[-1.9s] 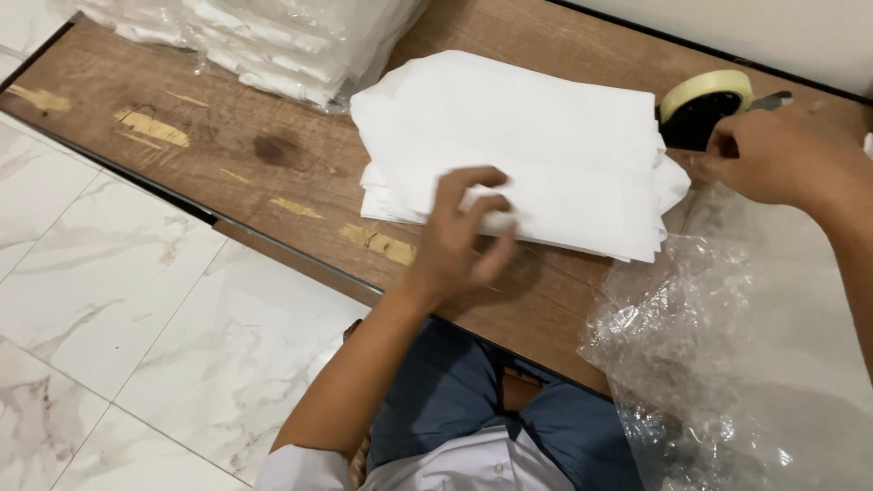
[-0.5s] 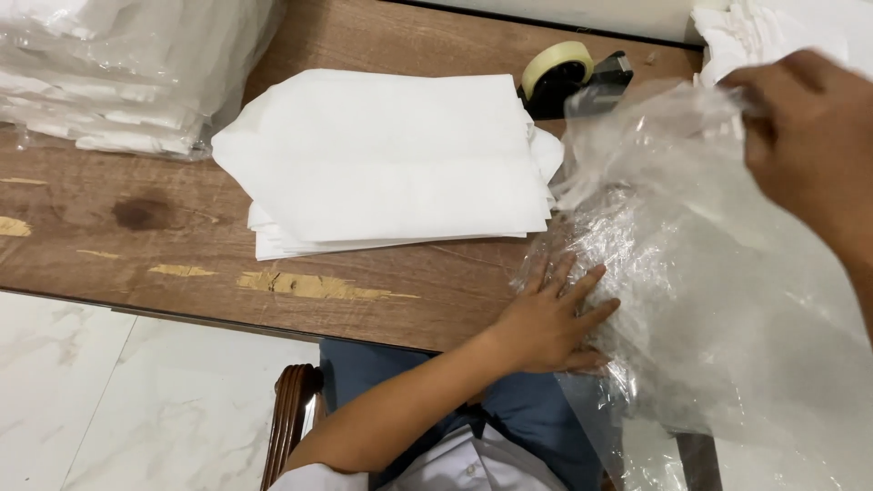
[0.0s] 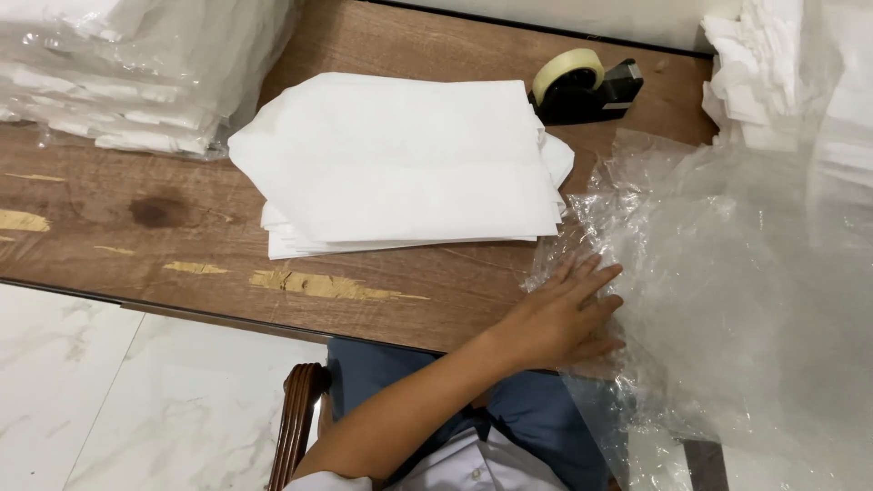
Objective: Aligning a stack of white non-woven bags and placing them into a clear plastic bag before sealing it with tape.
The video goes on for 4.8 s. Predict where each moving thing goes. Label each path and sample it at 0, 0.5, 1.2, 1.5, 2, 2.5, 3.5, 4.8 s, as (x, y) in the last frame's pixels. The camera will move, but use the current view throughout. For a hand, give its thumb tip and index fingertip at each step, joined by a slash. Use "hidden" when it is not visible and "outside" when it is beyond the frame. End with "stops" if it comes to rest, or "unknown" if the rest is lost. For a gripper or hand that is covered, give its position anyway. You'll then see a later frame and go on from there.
clear plastic bag: hidden hidden (507, 89) (481, 79) (412, 57) (417, 70) (458, 67) (368, 112)
left hand: (616, 342)/(620, 299) (422, 63)/(313, 34) (465, 198)/(439, 156) (485, 190)/(457, 144) (411, 128)/(392, 120) (449, 138)/(423, 142) (449, 90)/(436, 85) (381, 188)/(359, 144)

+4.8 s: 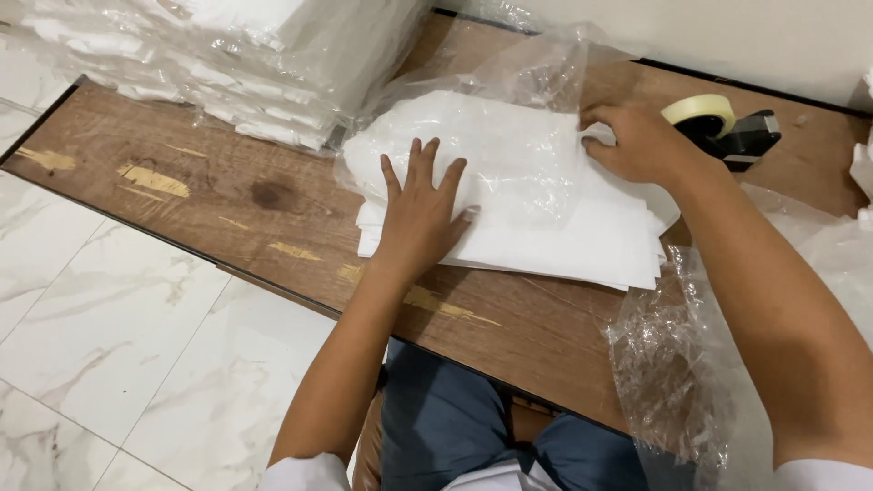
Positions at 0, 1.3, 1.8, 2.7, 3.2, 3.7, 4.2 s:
stack of white non-woven bags: (511, 191) (512, 196) (527, 204) (583, 221) (589, 221) (595, 221) (596, 219)
clear plastic bag: (477, 136) (488, 146) (499, 150) (476, 138) (488, 136) (491, 131) (505, 120)
left hand: (474, 211)/(462, 165) (467, 275)/(465, 208) (454, 269)/(470, 209) (482, 276)/(458, 190) (498, 267)/(474, 185) (526, 200)/(509, 173) (564, 189)/(548, 174)
right hand: (588, 143)/(582, 139) (558, 168)/(550, 162) (572, 173)/(566, 159) (629, 185)/(613, 154) (632, 195)/(622, 164) (633, 195)/(623, 165) (637, 202)/(619, 163)

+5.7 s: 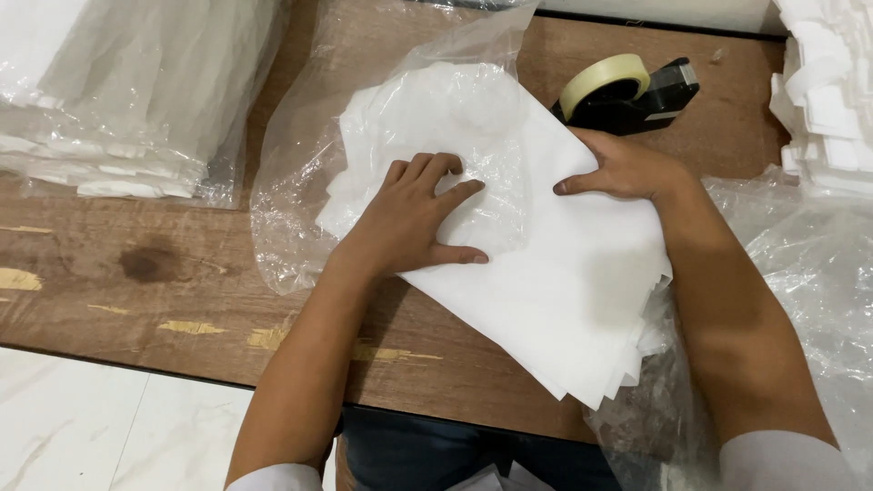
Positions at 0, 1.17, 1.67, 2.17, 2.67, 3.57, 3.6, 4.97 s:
stack of white non-woven bags: (518, 229) hidden hidden (702, 245) (703, 290) (652, 302) (653, 302) (635, 323)
clear plastic bag: (396, 153) (354, 134) (358, 136) (385, 136) (390, 125) (389, 133) (389, 133) (418, 109)
left hand: (489, 257)/(479, 189) (418, 167)/(403, 144) (396, 202)/(395, 199) (401, 94)/(408, 105) (496, 99)/(498, 106) (529, 324)/(506, 194) (517, 344)/(512, 207) (497, 159)/(542, 128)

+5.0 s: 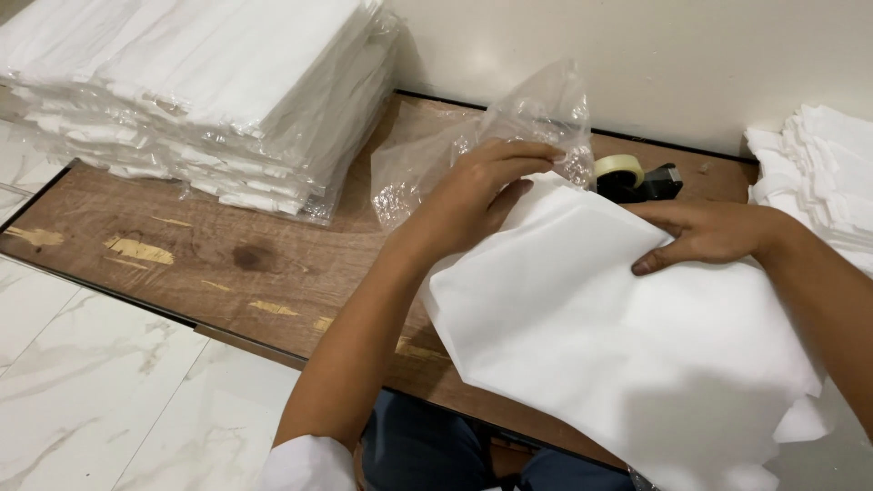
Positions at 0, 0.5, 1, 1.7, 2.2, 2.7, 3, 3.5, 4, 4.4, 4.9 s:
stack of white non-woven bags: (621, 327) (628, 310) (615, 299) (595, 295) (590, 296) (599, 284) (612, 274) (616, 264) (600, 278) (591, 286) (595, 278)
clear plastic bag: (484, 150) (480, 142) (491, 141) (514, 145) (526, 159) (536, 156) (555, 157) (578, 133) (563, 131) (538, 138) (528, 143)
left hand: (527, 183)/(555, 167) (484, 180)/(511, 155) (516, 233)/(566, 210) (558, 231)/(571, 206) (553, 227)/(557, 202) (458, 184)/(452, 157) (466, 211)/(471, 184) (456, 226)/(477, 198) (436, 205)/(451, 188) (491, 236)/(448, 187) (490, 232)/(455, 196)
right hand: (636, 269)/(592, 229) (654, 254)/(631, 218) (651, 253)/(635, 224) (634, 255)/(648, 163) (624, 255)/(625, 166) (645, 253)/(632, 193) (669, 246)/(667, 180) (690, 249)/(684, 204) (668, 261)/(659, 220) (648, 263)/(640, 230) (647, 216)/(642, 193)

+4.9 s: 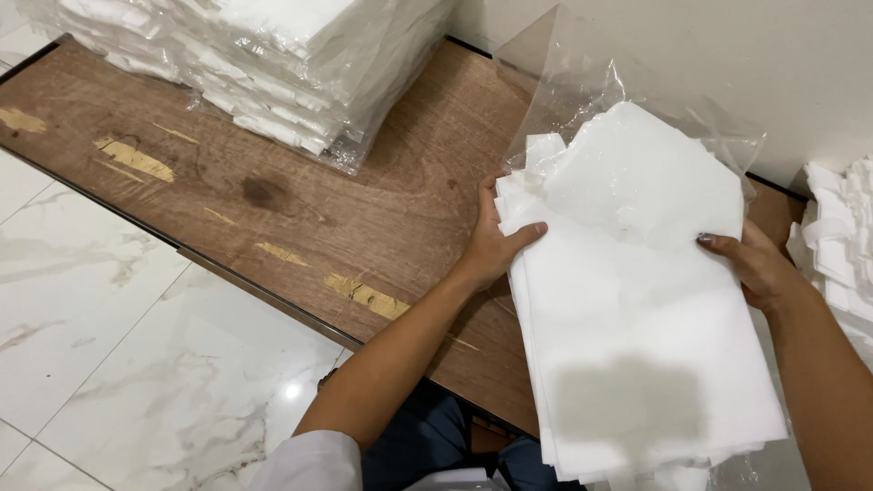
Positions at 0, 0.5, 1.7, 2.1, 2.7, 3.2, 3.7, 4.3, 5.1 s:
stack of white non-woven bags: (637, 293) (636, 308) (637, 311) (653, 309) (756, 270) (681, 269) (692, 255) (710, 226) (732, 204)
clear plastic bag: (621, 136) (639, 151) (580, 151) (570, 141) (547, 188) stops
left hand: (543, 224)/(508, 175) (492, 178)/(502, 189) (513, 255)/(484, 249) (588, 191)/(586, 139) (600, 238)/(580, 202) (617, 266)/(596, 229) (618, 250)/(595, 209) (783, 347)/(738, 269) (760, 339)/(699, 309)
right hand: (704, 238)/(699, 212) (694, 245)/(698, 212) (690, 241)/(713, 185) (688, 238)/(718, 175) outside (780, 219)/(763, 198) (740, 290)/(771, 228) (678, 284)/(737, 199) (733, 256)/(842, 183)

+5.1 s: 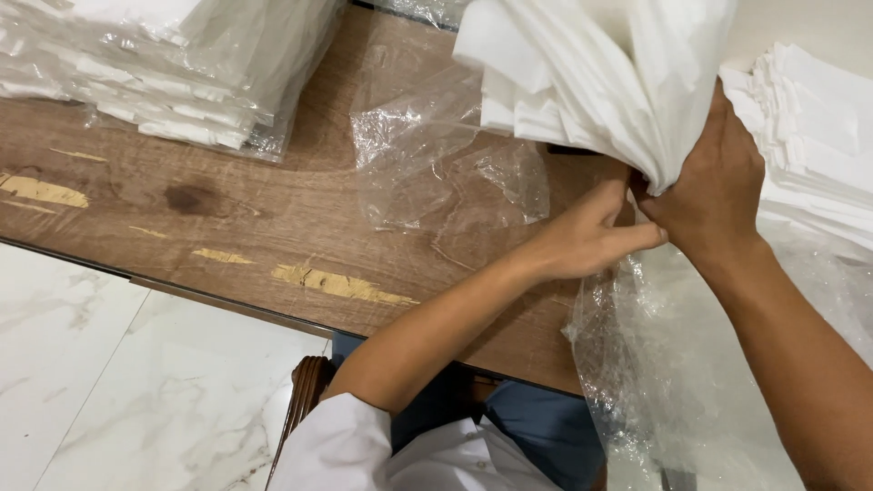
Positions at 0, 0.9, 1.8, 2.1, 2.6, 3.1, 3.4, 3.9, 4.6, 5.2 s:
stack of white non-woven bags: (634, 116) (597, 254) (516, 120) (561, 141) (601, 114) (527, 142) (495, 152) (493, 169) (488, 151) (485, 153)
clear plastic bag: (443, 136) (445, 90) (533, 105) (562, 97) (629, 132) (555, 148) (518, 149) (493, 163) (488, 137) (487, 128)
left hand: (666, 236)/(612, 221) (439, 154)/(430, 135) (664, 266)/(685, 258) (523, 111)/(428, 43) (568, 312)/(500, 212) (470, 137)/(455, 115) (456, 129)/(425, 122) (450, 145)/(406, 137) (444, 138)/(398, 112) (445, 138)/(425, 108)
right hand: (646, 167)/(720, 74) (653, 294)/(614, 245) (514, 181)/(558, 129) (565, 152)/(559, 129) (633, 97)/(614, 105) (506, 139)/(535, 62) (482, 96)/(520, 47) (536, 159)/(548, 149) (479, 266)/(472, 220) (468, 210)/(479, 197)

